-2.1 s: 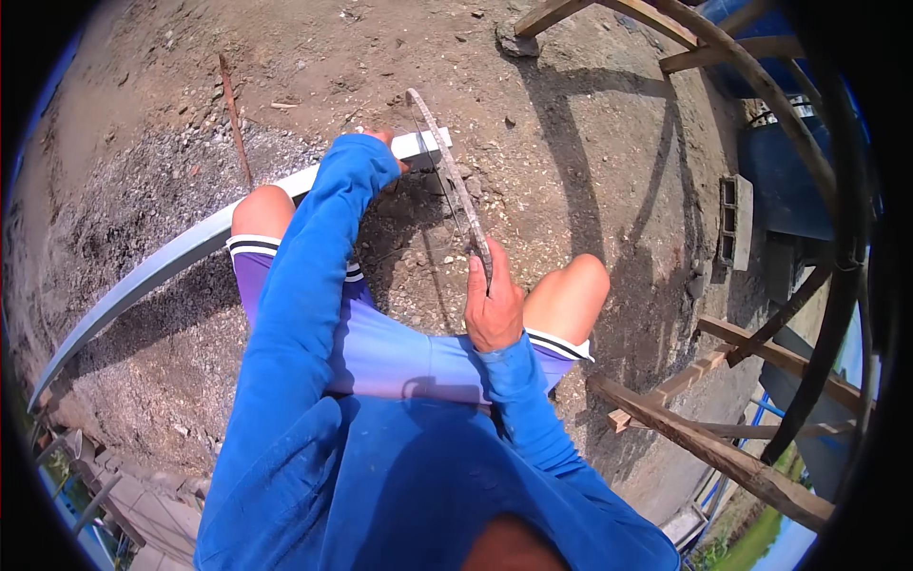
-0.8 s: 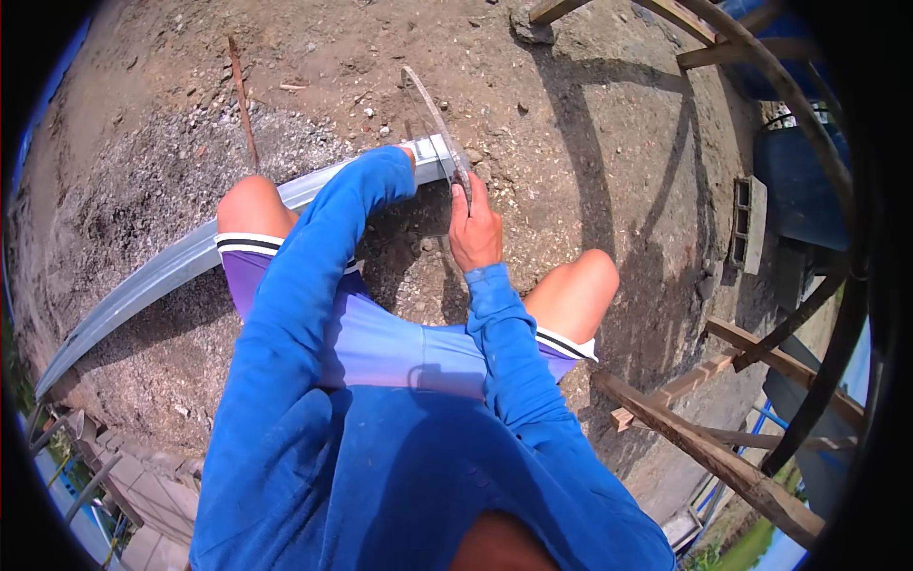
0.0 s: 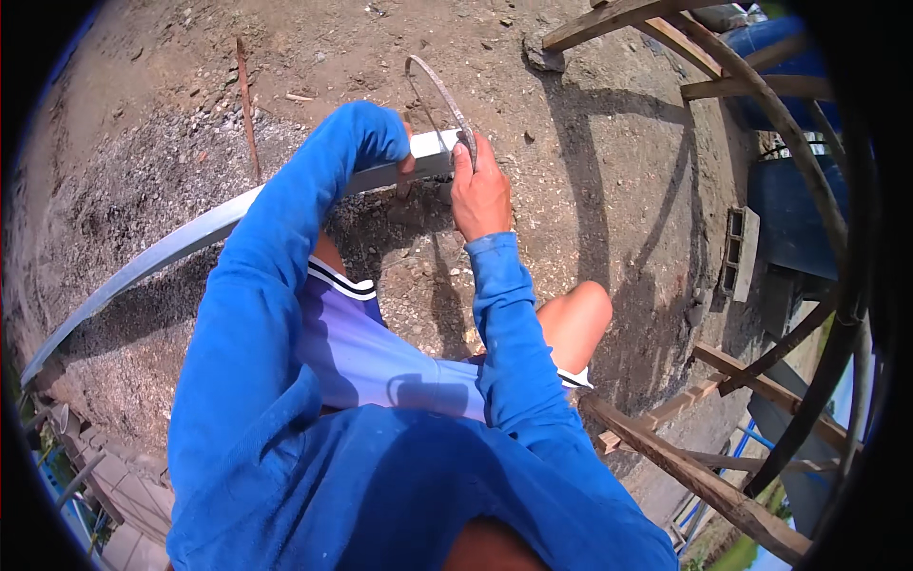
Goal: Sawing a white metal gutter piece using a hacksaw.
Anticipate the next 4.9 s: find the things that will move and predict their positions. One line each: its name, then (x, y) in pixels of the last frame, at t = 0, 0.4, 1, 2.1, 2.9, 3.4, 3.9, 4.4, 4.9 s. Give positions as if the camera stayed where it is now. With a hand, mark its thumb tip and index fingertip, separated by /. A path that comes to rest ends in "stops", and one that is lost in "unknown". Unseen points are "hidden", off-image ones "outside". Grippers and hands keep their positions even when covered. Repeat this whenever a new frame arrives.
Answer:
hacksaw with bent rebar frame: (447, 97) (441, 86) (449, 100) (449, 91) (451, 98) (445, 93) (449, 88) (449, 116) (465, 140)
long white metal gutter piece: (207, 226) (210, 218) (224, 212) (235, 207) (233, 208) (232, 210) (235, 207) (228, 213) (224, 214)
left hand: (401, 169)/(405, 157) (397, 160)/(397, 152) (415, 163)/(405, 138) (426, 164)/(413, 141) (428, 167)/(417, 141) (427, 168)/(415, 142) (430, 167)/(419, 142) (416, 166)/(405, 144) (412, 167)/(405, 145)
right hand: (459, 147)/(469, 134) (453, 141)/(463, 128) (467, 166)/(478, 146) (467, 147)/(477, 130) (471, 160)/(480, 145) (465, 144)/(473, 130) (464, 128)/(472, 116) (468, 176)/(473, 162) (496, 230)/(503, 207)

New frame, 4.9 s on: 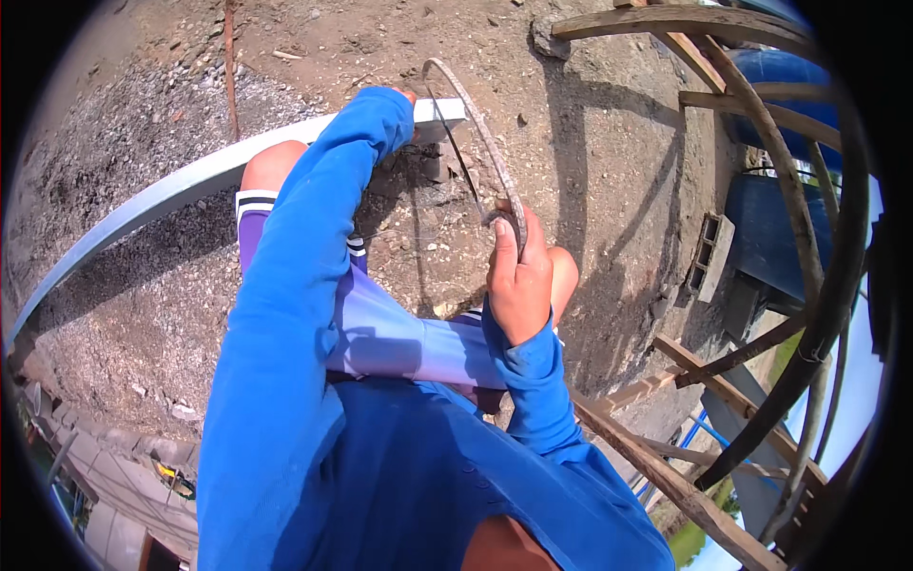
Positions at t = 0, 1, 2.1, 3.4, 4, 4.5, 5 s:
hacksaw with bent rebar frame: (482, 130) (483, 115) (467, 87) (466, 85) (501, 135) (484, 103) (469, 55)
long white metal gutter piece: (208, 174) (213, 170) (220, 167) (218, 161) (213, 165) (223, 162) (225, 150)
left hand: (412, 141)/(407, 117) (417, 130)/(414, 110) (421, 132)/(415, 108) (421, 129)/(417, 101) (417, 130)/(414, 104) (428, 127)/(422, 101) (430, 118)/(425, 93)
right hand: (501, 227)/(509, 203) (506, 196)/(508, 177) (493, 146)/(495, 134) (488, 149)/(495, 134) (512, 203)/(519, 185) (505, 164)/(512, 152) (483, 117)/(491, 106)

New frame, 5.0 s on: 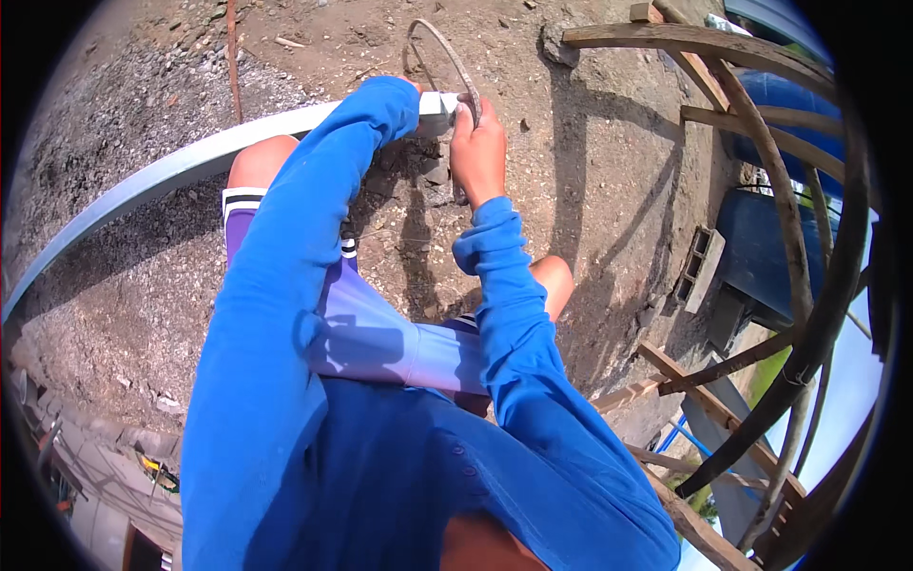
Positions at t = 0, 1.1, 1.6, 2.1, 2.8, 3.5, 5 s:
hacksaw with bent rebar frame: (455, 60) (481, 135) (487, 136) (466, 79) (460, 66) (536, 140) (450, 290)
long white metal gutter piece: (203, 156) (190, 169) (192, 168) (211, 151) (206, 152) (197, 164) (185, 182)
left hand: (411, 120)/(406, 95) (399, 128)/(393, 102) (405, 128)/(398, 101) (412, 130)/(405, 103) (423, 121)/(411, 97) (376, 136)/(370, 111) (377, 136)/(378, 107)
right hand: (467, 123)/(475, 112) (500, 218)/(503, 200) (501, 217)/(505, 199) (480, 147)/(488, 133) (464, 152)/(468, 142) (528, 221)/(520, 216) (399, 344)/(385, 325)

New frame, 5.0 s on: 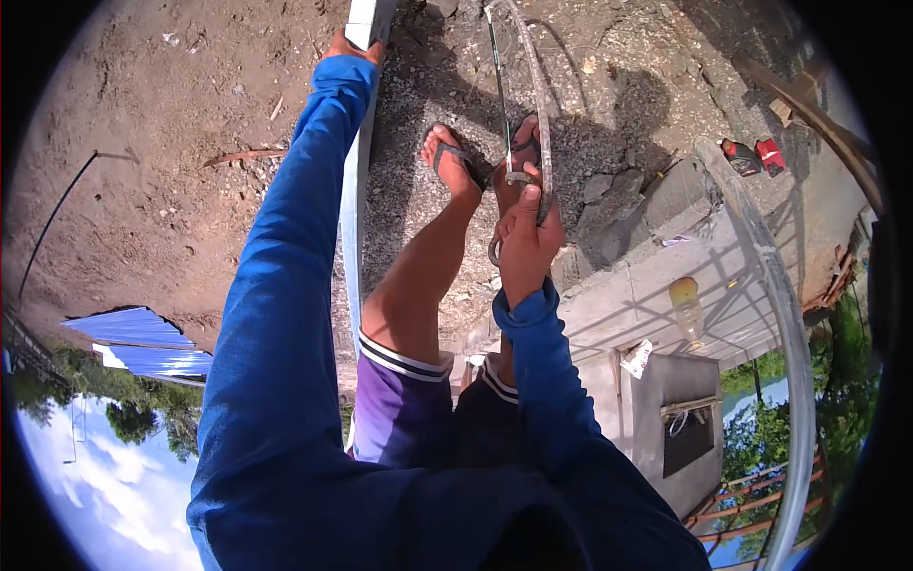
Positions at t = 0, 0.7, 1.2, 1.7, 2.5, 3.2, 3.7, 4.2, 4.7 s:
hacksaw with bent rebar frame: (541, 100) (644, 58) (610, 127) (482, 128) (406, 60) (403, 85) (427, 47) (452, 58) (448, 51)
long white metal gutter piece: (354, 214) (350, 166) (370, 145) (368, 136) (381, 120) (392, 118) (377, 120) (370, 109) (365, 109)
left hand: (379, 43)/(350, 32) (360, 52)/(342, 41) (414, 43)/(399, 25) (406, 35)/(398, 22) (415, 21)/(404, 11) (430, 24)/(422, 14) (414, 26)/(406, 18) (398, 18)/(393, 8) outside
right hand: (533, 187)/(521, 171) (643, 143)/(624, 120) (556, 235)/(557, 180) (450, 192)/(461, 153) (379, 128)/(398, 103) (382, 164)/(397, 139) (401, 118)/(410, 98) stops

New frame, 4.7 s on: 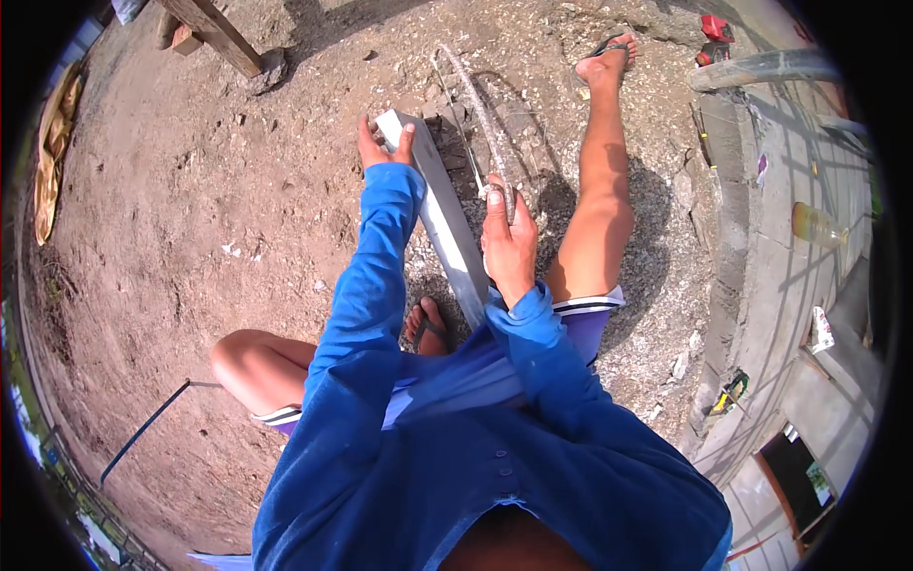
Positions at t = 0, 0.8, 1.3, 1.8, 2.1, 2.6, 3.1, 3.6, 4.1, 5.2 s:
hacksaw with bent rebar frame: (484, 114) (436, 114) (428, 119) (423, 125) (420, 129) (417, 118) (420, 118) (400, 114) (401, 108) (406, 123)
long white metal gutter piece: (455, 250) (445, 246) (445, 246) (440, 246) (438, 245) (438, 239) (442, 239) (446, 250) (453, 244) (434, 240)
left hand: (417, 129)/(373, 120) (390, 109)/(383, 114) (392, 108)/(385, 114) (391, 110)/(378, 117) (388, 113)/(377, 121) (391, 113)/(380, 122) (396, 113)/(390, 128) (376, 114)/(385, 126) (384, 114)/(395, 124) (382, 117)/(377, 130)
right hand: (496, 196)/(493, 187) (462, 189)/(459, 179) (455, 195)/(453, 180) (456, 200)/(453, 185) (454, 202)/(452, 188) (440, 188)/(445, 169) (446, 188)/(453, 169) (429, 185)/(431, 170) (432, 183)/(436, 168) (433, 196)/(440, 183)

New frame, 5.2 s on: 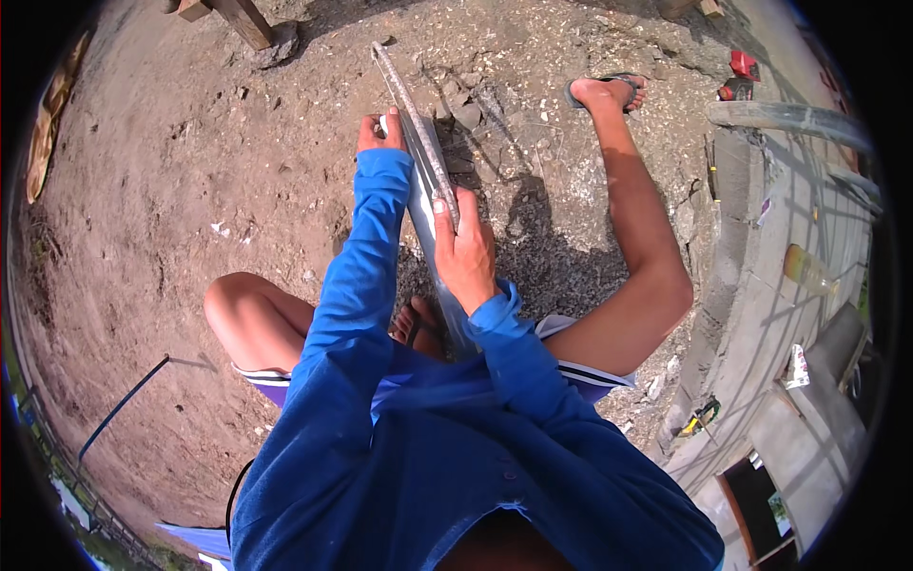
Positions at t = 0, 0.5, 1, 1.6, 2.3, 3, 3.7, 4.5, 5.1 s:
hacksaw with bent rebar frame: (418, 126) (434, 120) (426, 123) (427, 145) (425, 139) (423, 154) (419, 144) (424, 133) (431, 152)
right hand: (439, 209)/(447, 194) (449, 186)/(455, 177) (446, 204)/(452, 188) (452, 234)/(459, 213) (450, 226)/(457, 206) (443, 234)/(452, 210) (441, 229)/(449, 208) (450, 217)/(452, 200) (454, 246)/(457, 220)

